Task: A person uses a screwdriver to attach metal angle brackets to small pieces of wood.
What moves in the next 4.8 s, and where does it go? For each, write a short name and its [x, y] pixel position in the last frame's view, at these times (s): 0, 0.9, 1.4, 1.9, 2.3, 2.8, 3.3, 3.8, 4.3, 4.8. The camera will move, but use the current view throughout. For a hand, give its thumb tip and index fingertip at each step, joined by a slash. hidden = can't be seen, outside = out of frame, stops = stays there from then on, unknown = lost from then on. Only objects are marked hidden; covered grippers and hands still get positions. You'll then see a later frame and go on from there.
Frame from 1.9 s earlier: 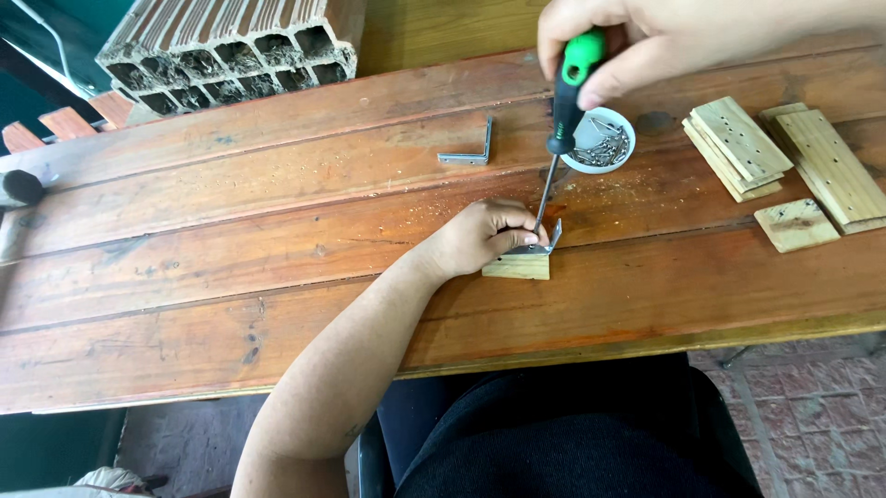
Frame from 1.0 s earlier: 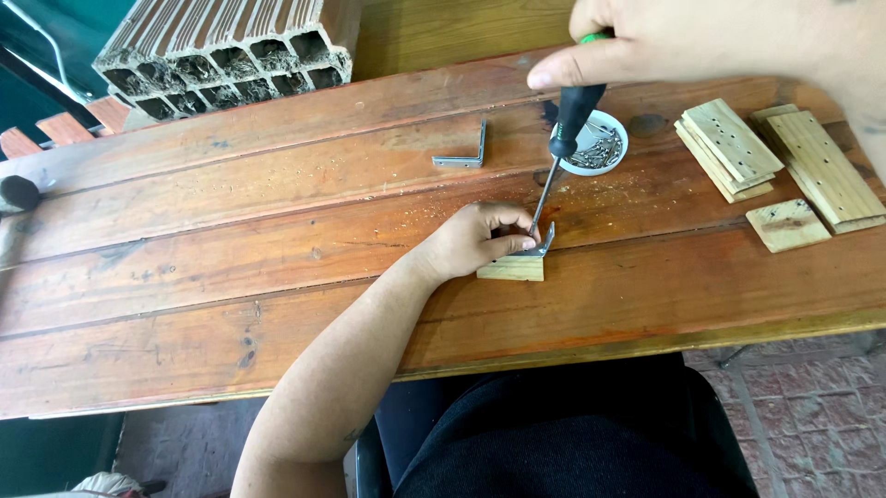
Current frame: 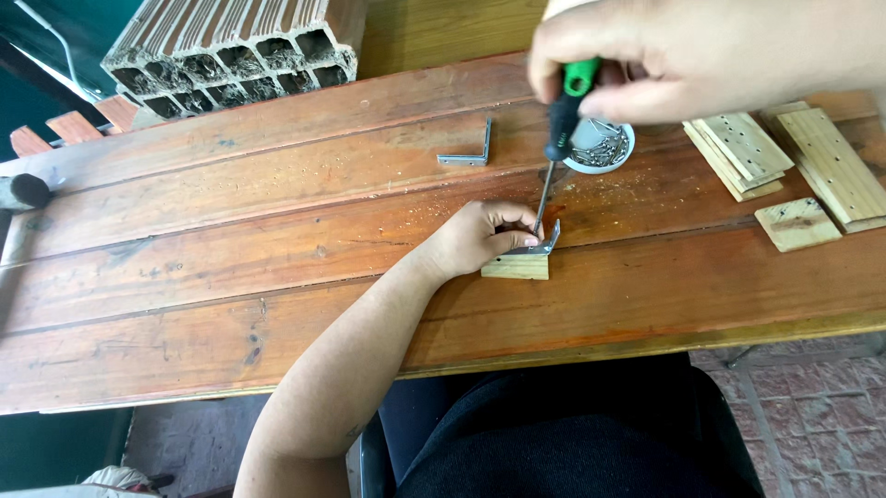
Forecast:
green and black screwdriver: [558, 145] [556, 153] [563, 151] [556, 147] [558, 146] [555, 162] [575, 166] [561, 156] [549, 175] [515, 167]
right hand: [584, 115]/[553, 103] [568, 113]/[551, 104] [529, 114]/[616, 92] [589, 96]/[536, 94] [538, 121]/[595, 85] [510, 124]/[504, 125] [586, 73]/[580, 89] [567, 102]/[555, 131] [559, 106]/[510, 123] [483, 81]/[463, 102]

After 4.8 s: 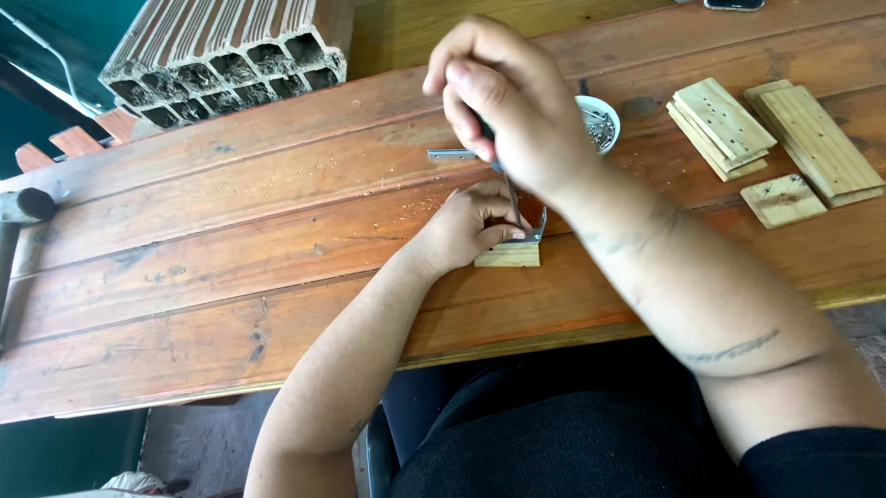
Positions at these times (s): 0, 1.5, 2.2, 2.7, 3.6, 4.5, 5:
green and black screwdriver: [494, 155] [528, 139] [542, 130] [546, 136] [518, 148] [738, 210] [679, 252]
left hand: [525, 233]/[526, 233] [527, 232]/[520, 231] [531, 234]/[510, 233] [524, 222]/[518, 227] [529, 224]/[532, 226] [506, 278]/[512, 236] [525, 278]/[528, 226]
right hand: [458, 73]/[441, 95] [525, 66]/[512, 79] [533, 32]/[537, 62] [558, 61]/[540, 99] [484, 66]/[495, 94] [805, 225]/[739, 196] [714, 259]/[687, 238]

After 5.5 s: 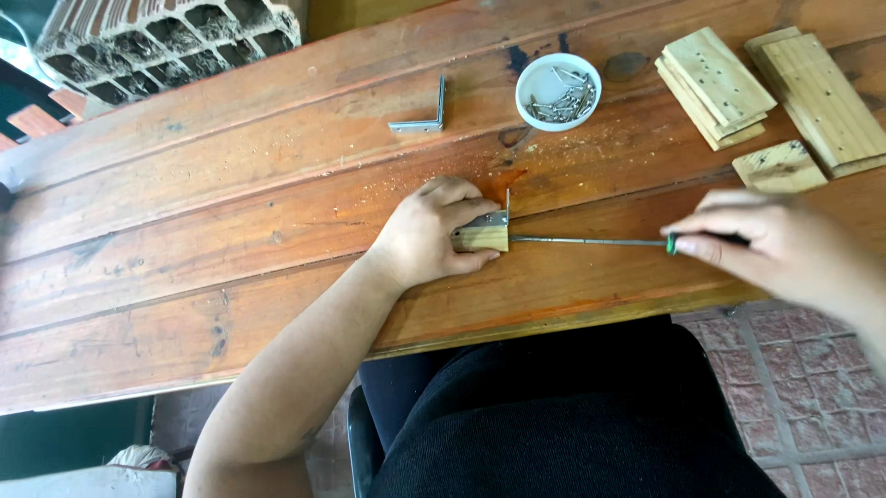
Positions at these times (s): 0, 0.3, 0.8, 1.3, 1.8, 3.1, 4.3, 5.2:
green and black screwdriver: [658, 243] [663, 256] [659, 253] [655, 262] [656, 237] [602, 320] [587, 322] [625, 303]
left hand: [495, 254]/[499, 207] [495, 254]/[498, 208] [498, 251]/[499, 208] [496, 251]/[497, 209] [498, 251]/[500, 210] [486, 255]/[482, 208] stops
right hand: [690, 252]/[668, 234] [692, 275]/[657, 240] [690, 273]/[653, 245] [689, 273]/[647, 256] [696, 245]/[649, 224] [661, 391]/[602, 319] [629, 379]/[592, 332] [675, 360]/[621, 304]

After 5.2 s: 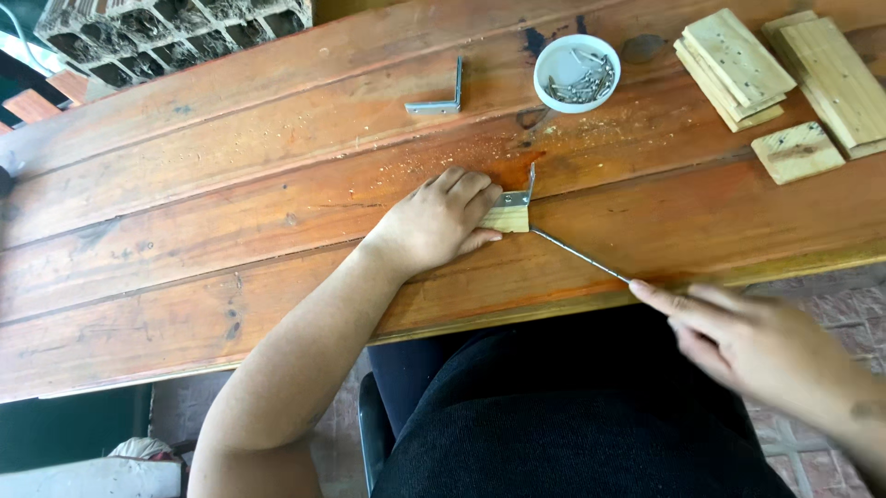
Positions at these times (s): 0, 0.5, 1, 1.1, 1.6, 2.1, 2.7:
green and black screwdriver: [640, 286] [651, 245] [654, 248] [654, 250] [645, 241] [652, 247] [632, 203]
right hand: [689, 342]/[636, 286] [703, 269]/[638, 247] [684, 272]/[630, 241] [684, 270]/[630, 241] [694, 259]/[627, 237] [674, 256]/[623, 239] [668, 221]/[600, 200]

